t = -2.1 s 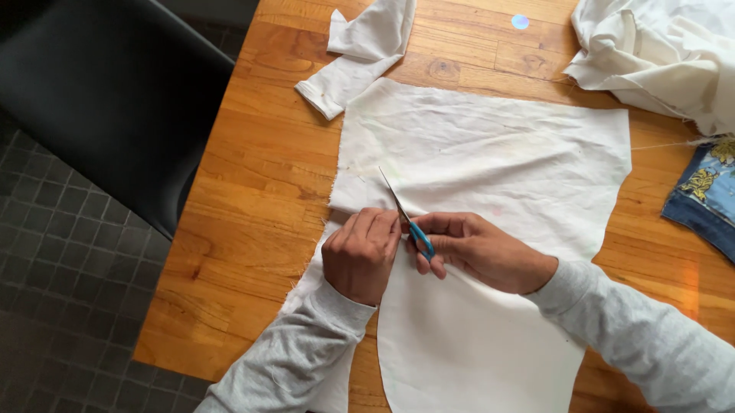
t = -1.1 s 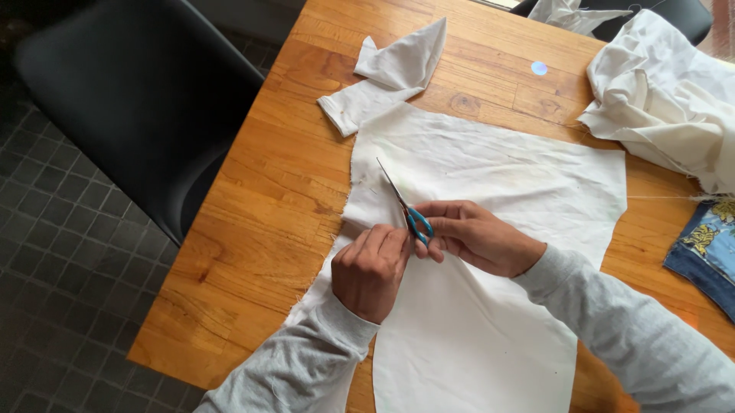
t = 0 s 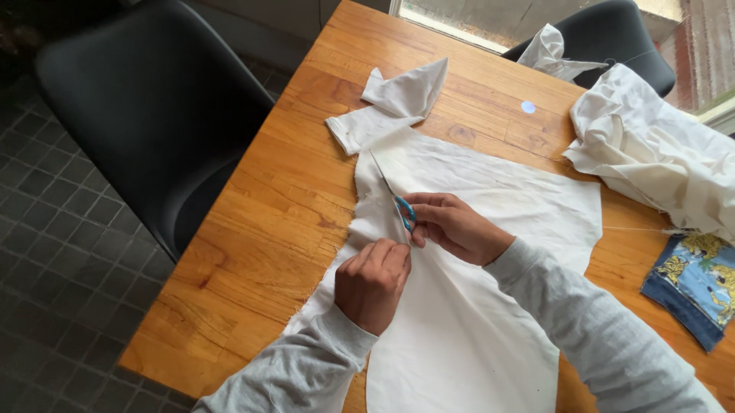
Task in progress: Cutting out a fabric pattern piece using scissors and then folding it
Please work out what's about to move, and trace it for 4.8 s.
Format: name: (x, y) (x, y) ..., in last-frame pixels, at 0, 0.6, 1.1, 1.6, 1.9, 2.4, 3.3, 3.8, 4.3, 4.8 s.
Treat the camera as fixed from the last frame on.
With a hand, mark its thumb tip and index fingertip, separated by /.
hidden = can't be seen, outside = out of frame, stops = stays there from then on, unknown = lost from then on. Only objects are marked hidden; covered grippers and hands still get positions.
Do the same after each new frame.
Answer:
blue-handled scissors: (396, 200) (387, 181) (381, 166) (372, 152) (368, 139) (456, 179) outside outside stops
white fabric pattern piece: (471, 281) (461, 271) (452, 263) (443, 259) (443, 259) (455, 282) (455, 282) (431, 285) (443, 285) (427, 282)
long white fabric offcut: (331, 281) (330, 278) (328, 281) (325, 282) (325, 281) (327, 389) hidden hidden hidden (582, 147)
left hand: (406, 251)/(405, 254) (400, 247)/(397, 258) (399, 245)/(396, 259) (397, 242)/(393, 255) (397, 242)/(392, 256) (348, 228)/(345, 231) unknown
right hand: (411, 209)/(392, 204) (398, 194)/(382, 189) (398, 179)/(380, 176) (391, 161)/(372, 160) (382, 152)/(364, 149) (453, 210)/(458, 183) outside outside outside outside

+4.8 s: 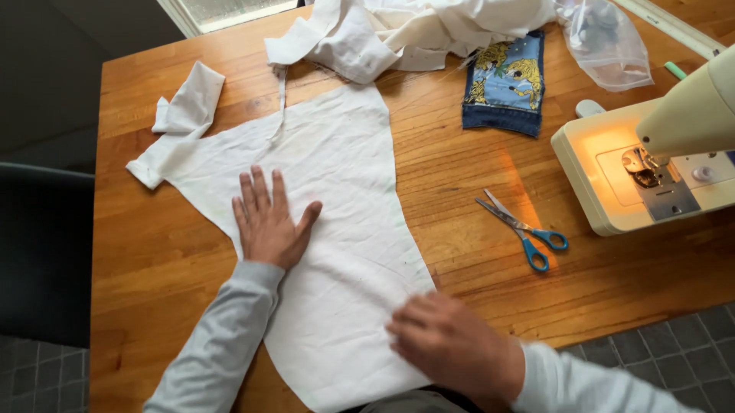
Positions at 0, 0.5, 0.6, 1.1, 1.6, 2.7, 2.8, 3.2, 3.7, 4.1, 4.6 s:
blue-handled scissors: (521, 229) (521, 229) (521, 229) (521, 229) (521, 229) (514, 216) (518, 224) (545, 235) (548, 268) (542, 311) (450, 355)
white fabric pattern piece: (327, 235) (337, 235) (341, 235) (330, 242) (292, 262) (280, 230) (257, 222) (260, 230) (257, 215) (255, 205) (334, 236)
left hand: (319, 203)/(275, 171) (325, 254)/(266, 222) (327, 258)/(265, 223) (321, 288)/(267, 238) (249, 315)/(244, 243) (356, 168)/(342, 117) (407, 209)/(402, 159) (454, 239)/(443, 189) (419, 226)/(444, 196) (430, 238)/(461, 200) (425, 222)/(434, 206)
right hand: (387, 338)/(392, 329) (348, 132)/(368, 100) (364, 113)/(392, 84) (365, 202)/(382, 157) (384, 307)/(413, 257) (522, 227)/(517, 207) (535, 238)/(539, 218) (549, 270)/(548, 240) (558, 306)/(571, 276) (553, 352)/(556, 323) (444, 397)/(434, 352)

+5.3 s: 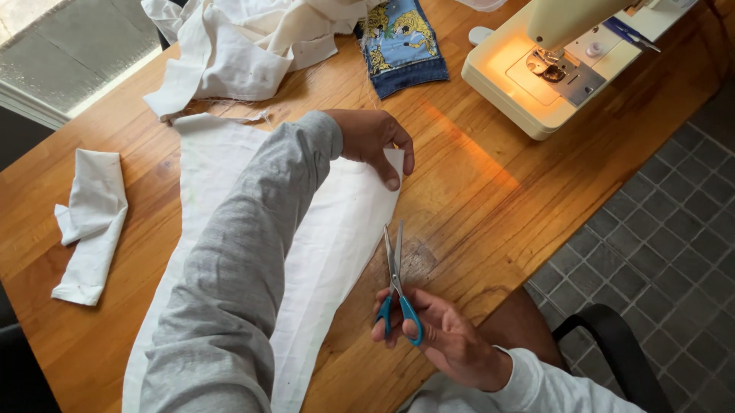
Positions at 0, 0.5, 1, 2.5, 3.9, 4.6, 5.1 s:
blue-handled scissors: (396, 287) (392, 243) (397, 228) (422, 212) (427, 190) (435, 192) (437, 189)
white fabric pattern piece: (316, 258) (320, 246) (319, 245) (271, 217) (274, 215) (345, 224) (354, 221)
left hand: (396, 190)/(403, 172) (398, 187)/(410, 170) (391, 183)/(416, 169) (389, 187)/(382, 143) (394, 190)/(383, 144) (423, 167)/(440, 130) (428, 158)/(448, 129)
right hand: (408, 325)/(378, 297) (398, 285)/(375, 258) (402, 269)/(380, 244) (434, 244)/(406, 230) (434, 219)/(412, 207) (438, 229)/(412, 212) (442, 226)/(419, 209)

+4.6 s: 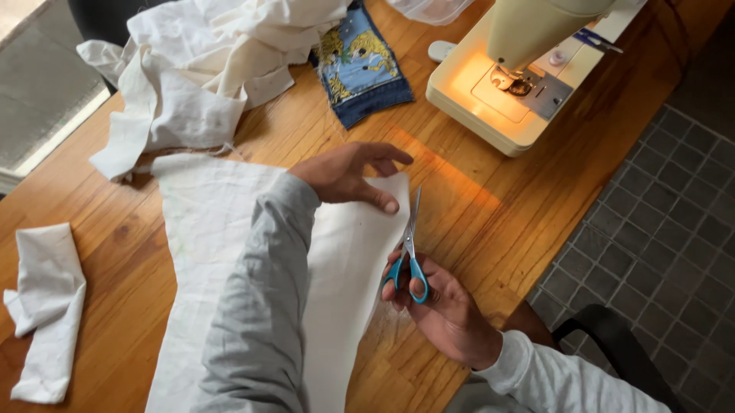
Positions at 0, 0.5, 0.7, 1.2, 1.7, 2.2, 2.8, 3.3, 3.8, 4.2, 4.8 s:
blue-handled scissors: (409, 247) (408, 241) (409, 242) (408, 232) (411, 220) (416, 207) (417, 195) (475, 196) (443, 158) (436, 195) (436, 195)
white fabric pattern piece: (322, 281) (331, 273) (330, 273) (333, 268) (331, 266) (332, 266) (333, 266) (334, 272) (290, 316) (271, 336) (272, 357)
left hand: (394, 211)/(408, 164) (399, 197)/(416, 161) (398, 186)/(413, 154) (403, 181)/(414, 152) (405, 180)/(415, 149) (404, 181)/(415, 145) (403, 183)/(414, 145) (404, 195)/(419, 163) (324, 289)/(309, 240) outside/(223, 406) outside
right hand: (419, 284)/(390, 261) (423, 280)/(397, 256) (426, 282)/(400, 255) (427, 268)/(402, 246) (430, 254)/(407, 234) (436, 237)/(411, 220) (438, 222)/(414, 207) (474, 236)/(483, 192) (470, 166)/(468, 168) (437, 216)/(415, 210) (364, 308)/(339, 279)

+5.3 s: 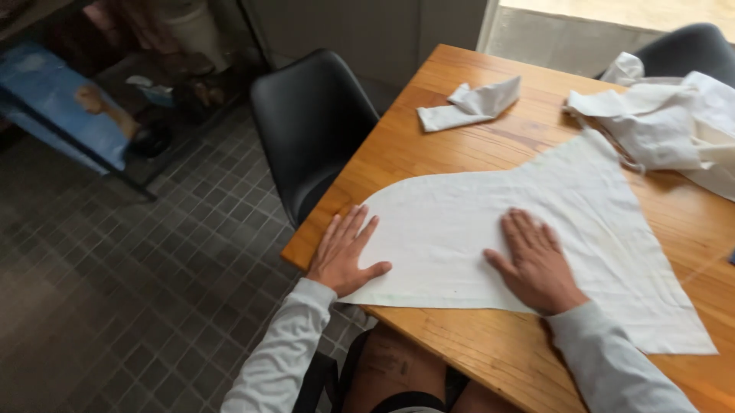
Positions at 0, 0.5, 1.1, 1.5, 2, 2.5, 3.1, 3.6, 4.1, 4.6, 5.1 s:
white fabric pattern piece: (511, 235) (515, 244) (491, 233) (474, 224) (489, 265) (478, 285) (503, 265) (495, 260) (487, 265) stops
left hand: (392, 267)/(376, 218) (393, 252)/(378, 212) (405, 269)/(378, 223) (429, 304)/(392, 248) (386, 235)/(370, 200) (425, 201)/(460, 163) (476, 203)/(470, 173) (376, 339)/(374, 322) (388, 348)/(384, 348) (401, 354)/(400, 337) (411, 346)/(406, 332)
right hand: (486, 254)/(505, 219) (606, 225)/(667, 239) (581, 195)/(594, 191) (559, 171)/(591, 165) (612, 316)/(639, 340) outside outside/(472, 399) (434, 393)/(429, 384) (391, 378)/(398, 374) (414, 355)/(416, 350) (424, 343)/(422, 343)

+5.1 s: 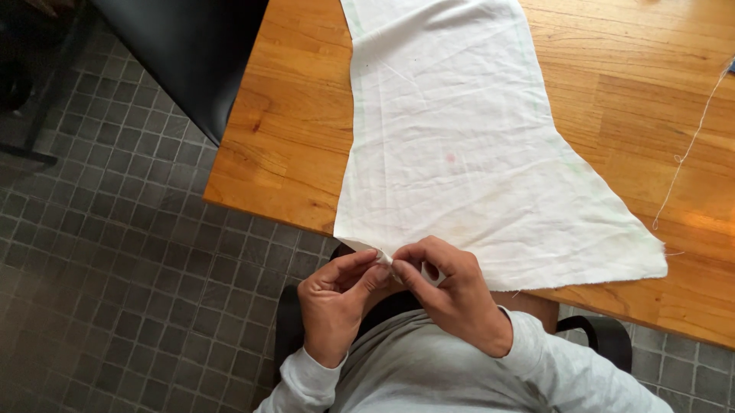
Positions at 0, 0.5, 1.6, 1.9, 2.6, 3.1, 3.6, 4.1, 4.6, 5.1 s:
white fabric pattern piece: (454, 155) (448, 150) (481, 136) (498, 128) (518, 120) (490, 126) (477, 128) (474, 110) stops
loose white thread: hidden hidden hidden hidden (465, 133) (351, 94) (232, 130) (148, 219) (223, 179) hidden
left hand: (385, 268)/(375, 253) (333, 276)/(322, 254) (338, 258)/(332, 261) (473, 177)/(472, 161) (471, 131)/(468, 127) (336, 75)/(336, 74) (118, 104)/(102, 116) (38, 243)/(36, 245) (254, 268)/(259, 266) (402, 205)/(413, 211)
right hand: (397, 264)/(395, 264) (606, 176)/(611, 152) (671, 160)/(674, 160) (579, 195)/(585, 182) (572, 202)/(581, 188) (569, 201)/(577, 189) (565, 208)/(573, 187) (440, 180)/(439, 184) (416, 189)/(416, 196) (476, 225)/(469, 237)

